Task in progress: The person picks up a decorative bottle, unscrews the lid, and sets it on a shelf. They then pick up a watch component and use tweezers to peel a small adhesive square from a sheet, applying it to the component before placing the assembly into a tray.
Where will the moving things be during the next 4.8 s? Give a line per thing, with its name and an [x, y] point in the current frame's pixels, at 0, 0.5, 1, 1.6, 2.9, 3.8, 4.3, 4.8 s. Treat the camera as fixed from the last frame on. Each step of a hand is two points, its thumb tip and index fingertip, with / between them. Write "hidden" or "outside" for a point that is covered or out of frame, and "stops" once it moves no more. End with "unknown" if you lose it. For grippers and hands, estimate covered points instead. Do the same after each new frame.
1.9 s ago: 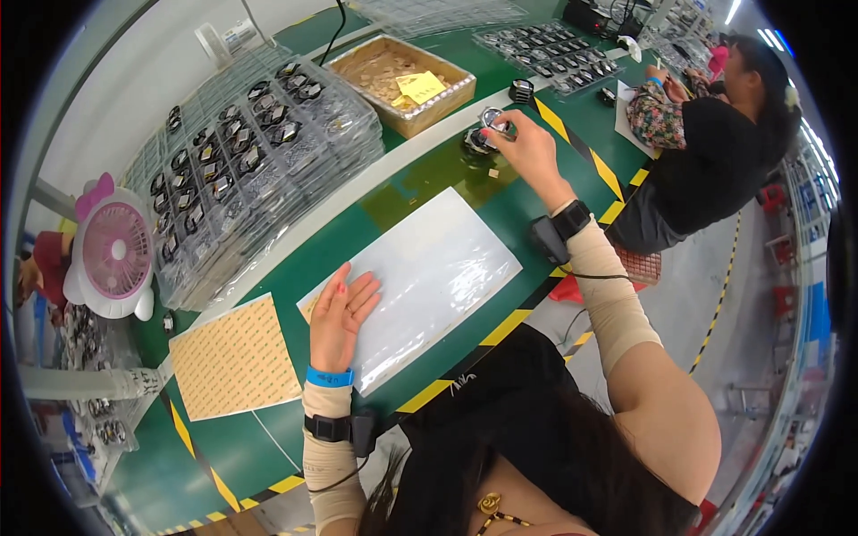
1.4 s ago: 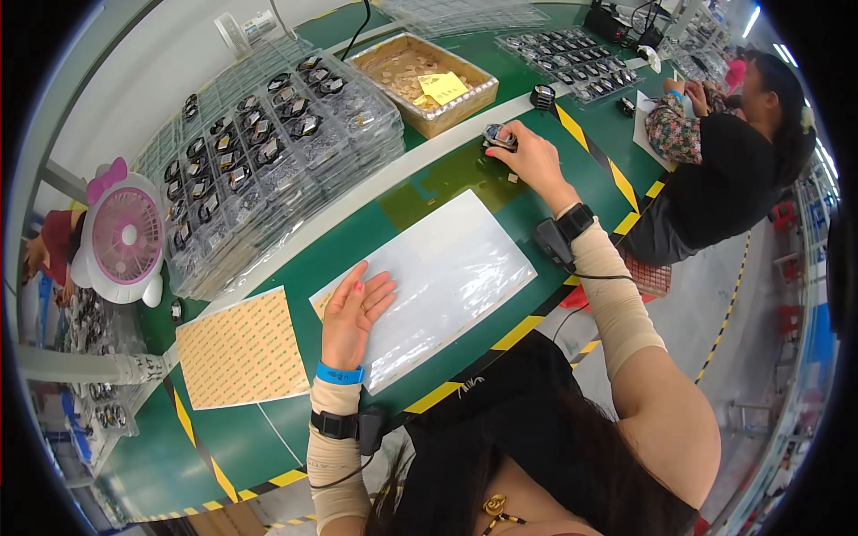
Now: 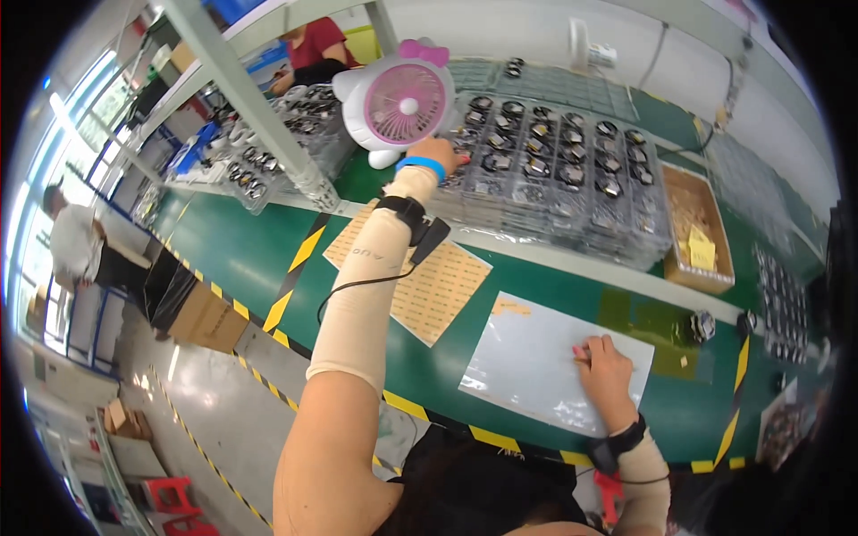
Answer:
black round watch case: [460, 158] [532, 231] [556, 316] [568, 333] [513, 282] [523, 300] [529, 312] [528, 307]
metal tweezers with yellow end: hidden hidden hidden hidden [589, 303] [576, 335] [571, 327] [718, 281]
small tan adhesive square: hidden hidden hidden hidden [544, 287] [531, 304] [523, 314] hidden
left hand: [460, 158]/[442, 154] [532, 223]/[520, 221] [544, 316]/[556, 298] [552, 330]/[565, 313] [500, 270]/[519, 272] [522, 303]/[536, 292] [523, 297]/[543, 301] [521, 297]/[542, 291]
right hand: [579, 353]/[587, 350] [590, 334]/[599, 318] [555, 331]/[561, 314] [567, 335]/[571, 329] [588, 298]/[582, 293] [564, 330]/[564, 320] [561, 325]/[556, 319] [718, 274]/[716, 264]

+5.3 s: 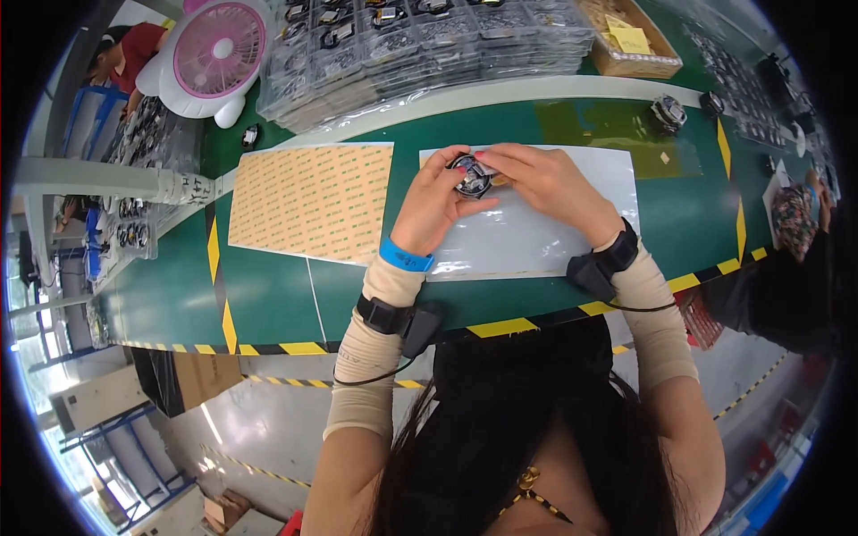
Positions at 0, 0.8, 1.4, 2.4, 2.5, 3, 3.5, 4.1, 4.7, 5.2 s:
black round watch case: [471, 176] [478, 190] [470, 178] [494, 184] [498, 185] [508, 181] [487, 177] [672, 110] stops
black round watch case: [413, 15] [413, 15] [413, 15] [413, 15] [413, 15] [413, 15] [413, 15] [413, 15] [425, 10] [489, 62]
metal tweezers with yellow end: [501, 178] [496, 189] [495, 201] [533, 164] [537, 166] [551, 173] [566, 181] [557, 186] [549, 190] hidden
left hand: [462, 170]/[474, 150] [475, 181]/[478, 167] [461, 169]/[469, 160] [481, 188]/[493, 165] [485, 191]/[498, 168] [481, 193]/[496, 169] [466, 178]/[487, 162] [474, 169]/[492, 159] [430, 12]/[415, 9] [491, 64]/[493, 64]
right hand: [510, 172]/[489, 156] [499, 183]/[490, 166] [495, 185]/[491, 172] [504, 186]/[500, 173] [504, 185]/[501, 172] [504, 189]/[500, 176] [506, 189]/[516, 169] [632, 119]/[645, 114] [513, 196]/[516, 180] [541, 152]/[544, 124]

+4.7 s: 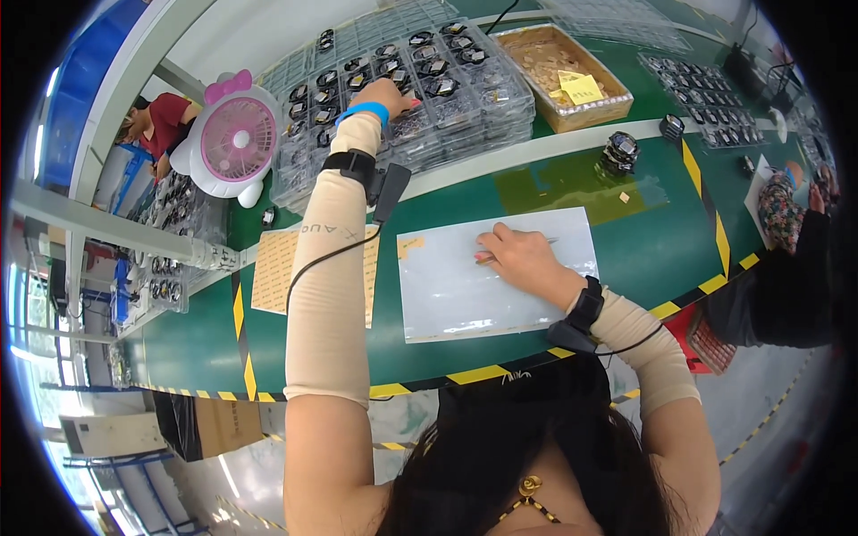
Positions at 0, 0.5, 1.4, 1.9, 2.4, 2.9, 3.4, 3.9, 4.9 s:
black round watch case: [404, 99] [451, 145] [451, 258] [441, 247] [401, 234] [407, 236] [424, 243] stops
metal tweezers with yellow end: [516, 249] hidden hidden hidden [494, 223] [481, 239] [475, 226] [470, 253] [480, 232]
left hand: [407, 102]/[395, 99] [449, 147]/[454, 146] [425, 235]/[444, 225] [425, 238]/[447, 229] [384, 227]/[408, 215] [388, 230]/[411, 220] [408, 234]/[429, 223] [412, 238]/[427, 226] [408, 234]/[432, 220]
right hand: [485, 259]/[485, 245] [493, 218]/[488, 195] [450, 245]/[445, 233] [454, 261]/[456, 253] [478, 206]/[472, 216] [469, 234]/[463, 232] [464, 223]/[458, 220] [460, 251]/[452, 243] [470, 230]/[460, 225]

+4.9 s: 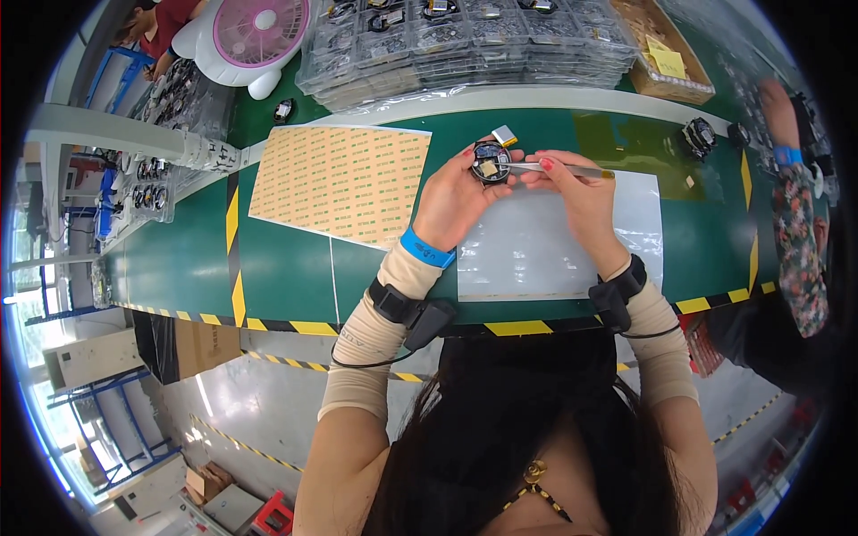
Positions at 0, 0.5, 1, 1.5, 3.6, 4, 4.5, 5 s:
black round watch case: [491, 162] [490, 174] [490, 178] [493, 182] [493, 172] [491, 181] [501, 179] [525, 184]
metal tweezers with yellow end: [558, 169] [555, 180] [637, 134] hidden [531, 206] [532, 217] [541, 180] [556, 184]
small tan adhesive square: [488, 169] [483, 180] [573, 96] hidden hidden hidden hidden hidden
left hand: [471, 150]/[500, 141] [472, 159]/[502, 154] [475, 164]/[501, 157] [480, 171]/[499, 156] [477, 159]/[480, 148] [484, 175]/[482, 158] [496, 181]/[497, 157] [505, 185]/[527, 171]
right hand: [548, 164]/[536, 155] [538, 177]/[527, 170] [633, 123]/[620, 112] [627, 82]/[624, 71] [526, 180]/[515, 166] [513, 197]/[505, 184] [514, 181]/[512, 161] [524, 193]/[531, 181]

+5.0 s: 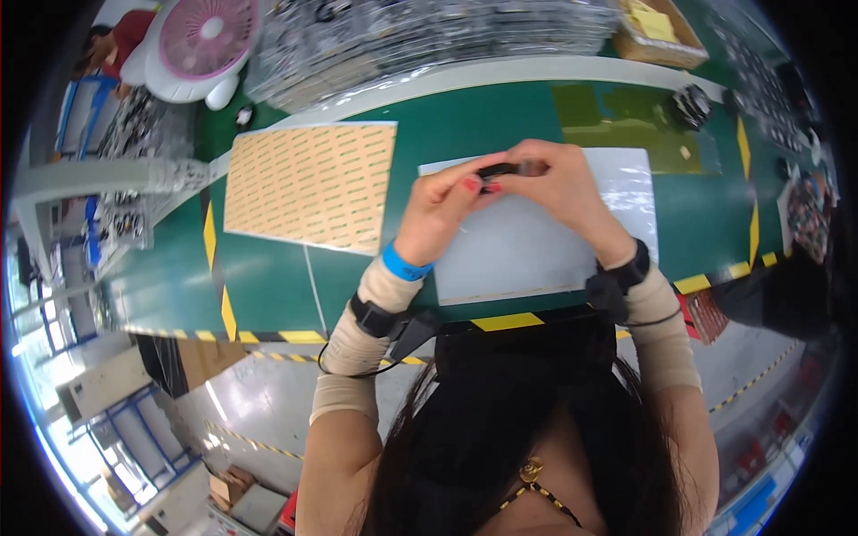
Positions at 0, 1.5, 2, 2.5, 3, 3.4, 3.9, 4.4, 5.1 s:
black round watch case: [497, 173] [689, 102] stops
black round watch case: [323, 17] [323, 17] [326, 16] [328, 14] [330, 13] [401, 93] [449, 191] [459, 177] [454, 175]
metal tweezers with yellow end: [532, 169] hidden [517, 166] [522, 146] [520, 154] [532, 143] [538, 145] [528, 163] [532, 175]
small tan adhesive square: hidden hidden [445, 177] [454, 149] [451, 164] [469, 149] [467, 158] [454, 183] [454, 181]
left hand: [474, 179]/[497, 159] [464, 174]/[483, 149] [435, 229]/[431, 205] [430, 214]/[428, 185] [328, 17]/[305, 23] [398, 88]/[414, 72] [451, 167]/[463, 159] [448, 162]/[474, 153] [448, 180]/[467, 152]
right hand: [498, 183]/[504, 169] [690, 106]/[698, 101] [508, 155]/[495, 160] [522, 136]/[503, 130] [523, 140]/[504, 136] [545, 124]/[521, 122] [546, 128]/[530, 125] [522, 150]/[510, 148] [521, 179]/[511, 168]

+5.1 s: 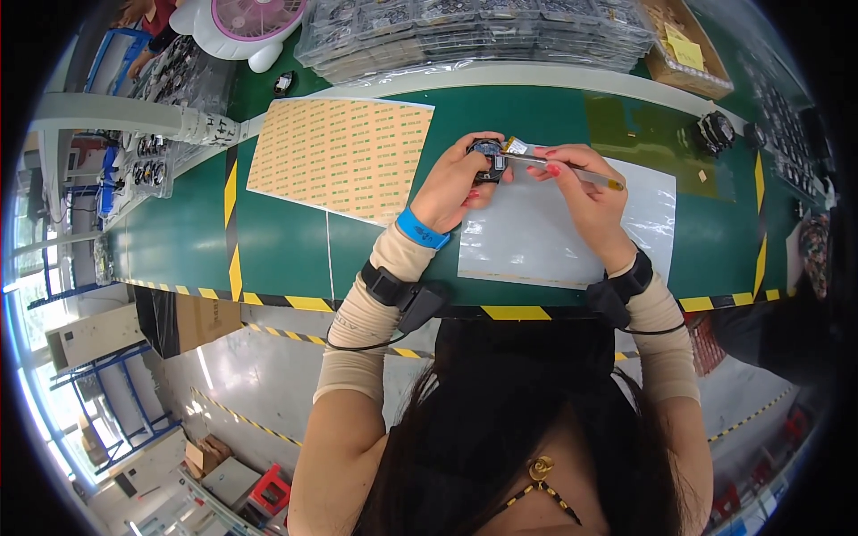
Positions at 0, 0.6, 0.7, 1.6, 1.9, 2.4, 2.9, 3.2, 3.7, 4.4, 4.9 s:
metal tweezers with yellow end: [563, 167] [560, 170] [560, 173] [565, 173] [561, 166] [563, 164] [556, 168] [596, 136] [684, 70] [541, 190] [543, 198]
small tan adhesive square: [487, 163] [487, 162] [484, 158] [490, 153] [494, 154] [491, 153] [487, 155] [529, 111] hidden hidden hidden
left hand: [481, 161]/[503, 140] [471, 143]/[503, 138] [469, 141]/[501, 137] [472, 134]/[501, 126] [475, 135]/[506, 126] [471, 133]/[502, 123] [469, 135]/[501, 126] [480, 138]/[509, 127] [477, 137]/[506, 124] [486, 146]/[494, 134] [488, 149]/[485, 133]
right hand: [552, 169]/[544, 157] [548, 169]/[535, 161] [547, 170]/[533, 161] [564, 161]/[549, 148] [556, 162]/[540, 151] [560, 159]/[546, 146] [553, 162]/[538, 148] [614, 129]/[601, 112] [659, 70]/[656, 54] [533, 174]/[521, 151] [522, 177]/[512, 163]

